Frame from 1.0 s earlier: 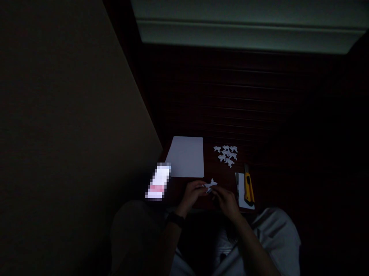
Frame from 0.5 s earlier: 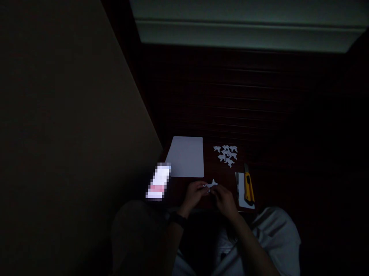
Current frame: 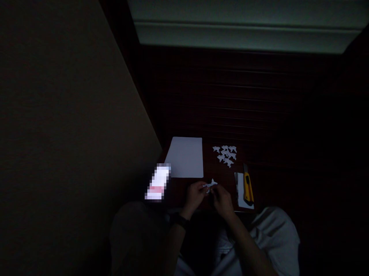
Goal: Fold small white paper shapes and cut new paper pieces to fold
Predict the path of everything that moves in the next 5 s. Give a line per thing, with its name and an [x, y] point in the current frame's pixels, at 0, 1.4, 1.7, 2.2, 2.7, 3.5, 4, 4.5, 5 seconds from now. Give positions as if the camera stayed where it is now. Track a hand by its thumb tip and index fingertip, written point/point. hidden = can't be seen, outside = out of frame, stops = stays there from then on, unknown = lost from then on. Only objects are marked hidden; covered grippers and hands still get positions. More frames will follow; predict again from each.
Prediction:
right hand: [214, 191]/[211, 190] [215, 188]/[219, 189] [215, 188]/[220, 190] [214, 188]/[218, 191] [215, 187]/[219, 189] [214, 187]/[217, 189] [214, 188]/[217, 190] [213, 189]/[216, 190] [214, 192]/[213, 191]

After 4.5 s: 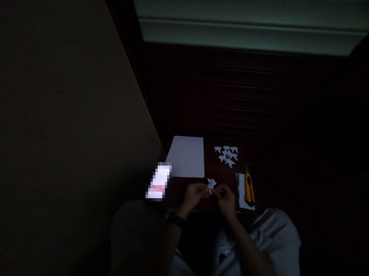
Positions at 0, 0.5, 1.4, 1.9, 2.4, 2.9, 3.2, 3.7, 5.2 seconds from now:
small white folded paper shape: [211, 185] [211, 184] [211, 185] [212, 186] [211, 186] [212, 187] [212, 192] stops
left hand: [210, 188]/[209, 188] [210, 188]/[209, 187] [211, 190]/[210, 189] [211, 192]/[210, 190] [212, 192]/[210, 190] [211, 192]/[210, 189] [212, 197]/[212, 193] [210, 193]/[209, 184] [211, 191]/[209, 190]
right hand: [215, 189]/[217, 191] [215, 192]/[214, 191] [214, 188]/[216, 188] [215, 187]/[218, 189] [215, 188]/[219, 188] [216, 187]/[219, 187] [217, 186]/[215, 183] [216, 191]/[214, 185] [217, 191]/[217, 182]

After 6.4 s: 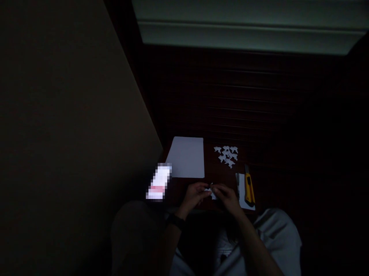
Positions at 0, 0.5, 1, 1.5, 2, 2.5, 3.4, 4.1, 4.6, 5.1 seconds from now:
small white folded paper shape: [212, 192] [210, 197] [208, 199] [209, 198] [208, 197] [210, 187] stops
right hand: [216, 189]/[212, 187] [216, 191]/[215, 194] [212, 198]/[212, 200] [216, 192]/[216, 195] [213, 195]/[212, 199] [214, 189]/[211, 189] [214, 191]/[211, 186] [215, 193]/[211, 185] [214, 192]/[210, 187] [214, 189]/[212, 186]

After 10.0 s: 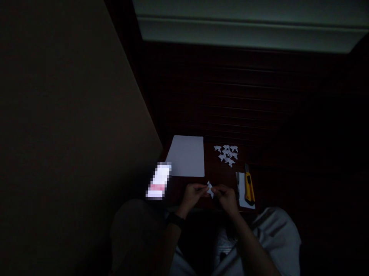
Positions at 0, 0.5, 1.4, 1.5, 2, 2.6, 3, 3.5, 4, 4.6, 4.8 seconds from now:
left hand: [208, 188]/[209, 188] [207, 185]/[207, 185] [209, 187]/[209, 183] [209, 187]/[209, 186] [209, 188]/[208, 189] [211, 187]/[208, 192] [212, 190]/[209, 194] [212, 190]/[210, 194] [214, 196]/[212, 200] [212, 192]/[210, 195] [213, 192]/[211, 195]
right hand: [214, 189]/[210, 188] [214, 189]/[215, 179] [214, 189]/[212, 186] [214, 189]/[211, 187] [212, 190]/[211, 189] [216, 189]/[213, 188] [217, 188]/[214, 187] [217, 188]/[215, 187] [215, 188]/[215, 183] [212, 187]/[212, 188] [211, 186]/[213, 189]

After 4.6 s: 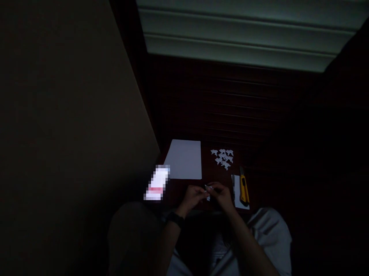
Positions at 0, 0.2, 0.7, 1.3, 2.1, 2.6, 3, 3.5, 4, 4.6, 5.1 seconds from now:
left hand: [210, 193]/[207, 197] [210, 193]/[208, 197] [208, 192]/[207, 195] [209, 190]/[208, 193] [208, 187]/[207, 186] [205, 184]/[206, 184] [209, 188]/[208, 188] [206, 186]/[205, 187] [204, 187]/[205, 183] [209, 191]/[209, 187] [209, 193]/[208, 191]
right hand: [209, 188]/[209, 190] [209, 187]/[210, 190] [207, 184]/[208, 188] [209, 186]/[210, 188] [211, 187]/[214, 191] [209, 190]/[209, 188] [209, 192]/[211, 196] [208, 192]/[210, 185] [207, 201]/[207, 187] [213, 188]/[215, 192] [213, 194]/[215, 195]

